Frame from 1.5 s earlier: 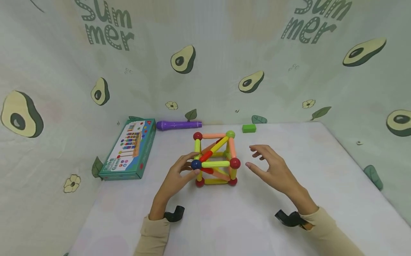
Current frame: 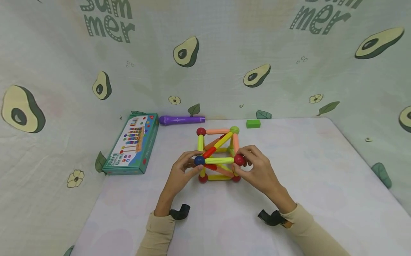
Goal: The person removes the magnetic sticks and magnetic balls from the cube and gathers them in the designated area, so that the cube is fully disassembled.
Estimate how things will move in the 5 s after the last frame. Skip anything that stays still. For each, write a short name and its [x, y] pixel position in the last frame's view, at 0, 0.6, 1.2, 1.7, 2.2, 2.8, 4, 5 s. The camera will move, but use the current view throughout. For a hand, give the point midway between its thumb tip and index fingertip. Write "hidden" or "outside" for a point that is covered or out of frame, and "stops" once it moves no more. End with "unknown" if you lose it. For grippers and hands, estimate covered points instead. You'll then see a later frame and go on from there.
red magnetic ball: [240, 160] [240, 158] [241, 158] [245, 155] [249, 157] [273, 151] [281, 162] [252, 129]
short lime magnetic stick: hidden hidden hidden [237, 153] [239, 155] [260, 149] [265, 165] [265, 164]
right hand: [236, 162] [238, 158] [238, 159] [243, 156] [244, 159] [267, 150] [275, 163] [253, 129]

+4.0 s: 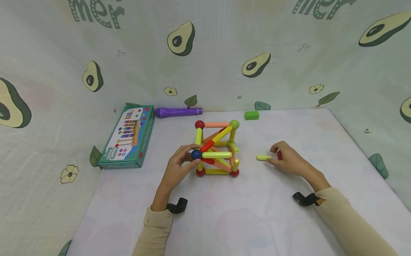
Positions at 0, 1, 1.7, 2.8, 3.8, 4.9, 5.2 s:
red magnetic ball: [280, 155] [251, 121] [240, 120] [248, 122] stops
long lime magnetic stick: [234, 147] [234, 147] [234, 147] [233, 148] [250, 136] [246, 141] [246, 141]
right hand: [274, 157] [252, 122] [241, 121] [236, 152] [254, 132] [249, 136] [249, 135]

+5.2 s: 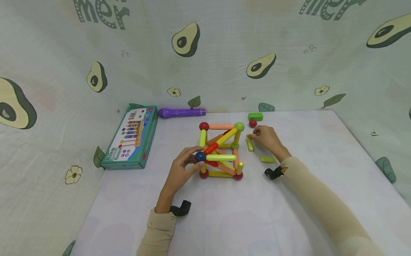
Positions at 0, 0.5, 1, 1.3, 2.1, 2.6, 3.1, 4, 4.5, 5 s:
long yellow magnetic stick: [240, 169] [240, 169] [240, 168] [242, 166] [255, 147] [260, 138] [256, 139] stops
right hand: [253, 136] [247, 160] [240, 177] [241, 175] [255, 157] [262, 140] [259, 140] [260, 141] [247, 150] [234, 156]

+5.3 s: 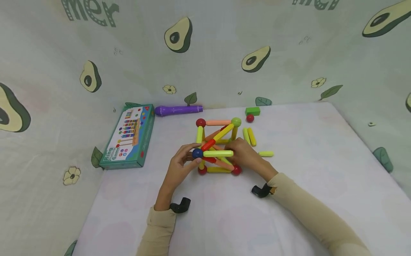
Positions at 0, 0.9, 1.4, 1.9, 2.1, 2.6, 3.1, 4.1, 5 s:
long peach magnetic stick: [223, 159] [243, 144] [261, 133] [260, 135] [258, 136] [256, 135] stops
long lime magnetic stick: [218, 154] [218, 154] [218, 154] [218, 154] [218, 154] [218, 154] [218, 154] [218, 153] [230, 151]
right hand: [226, 155] [252, 147] [269, 137] [267, 137] [265, 140] [261, 141] [259, 141] [232, 155] [242, 154]

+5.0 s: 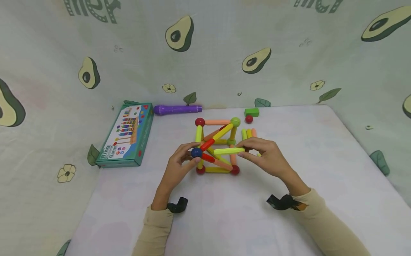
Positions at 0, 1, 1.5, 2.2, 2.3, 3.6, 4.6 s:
long lime magnetic stick: [229, 151] [266, 131] [261, 136] [257, 138] stops
long peach magnetic stick: [223, 164] [223, 164] [223, 164] [223, 164] [223, 164] [225, 163] [255, 135]
right hand: [241, 154] [273, 133] [268, 139] [263, 142] [261, 142] [229, 169] [259, 141]

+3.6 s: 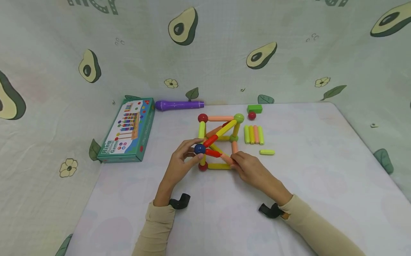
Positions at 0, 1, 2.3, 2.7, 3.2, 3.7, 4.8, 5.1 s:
long peach magnetic stick: [228, 160] [259, 132] [266, 134] stops
short red magnetic stick: [213, 153] [213, 153] [213, 153] [213, 153] [213, 153] [213, 154] [232, 157] [244, 154]
right hand: [232, 166] [263, 138] [271, 137] [271, 139] [243, 150] [221, 156] [235, 161] [248, 158]

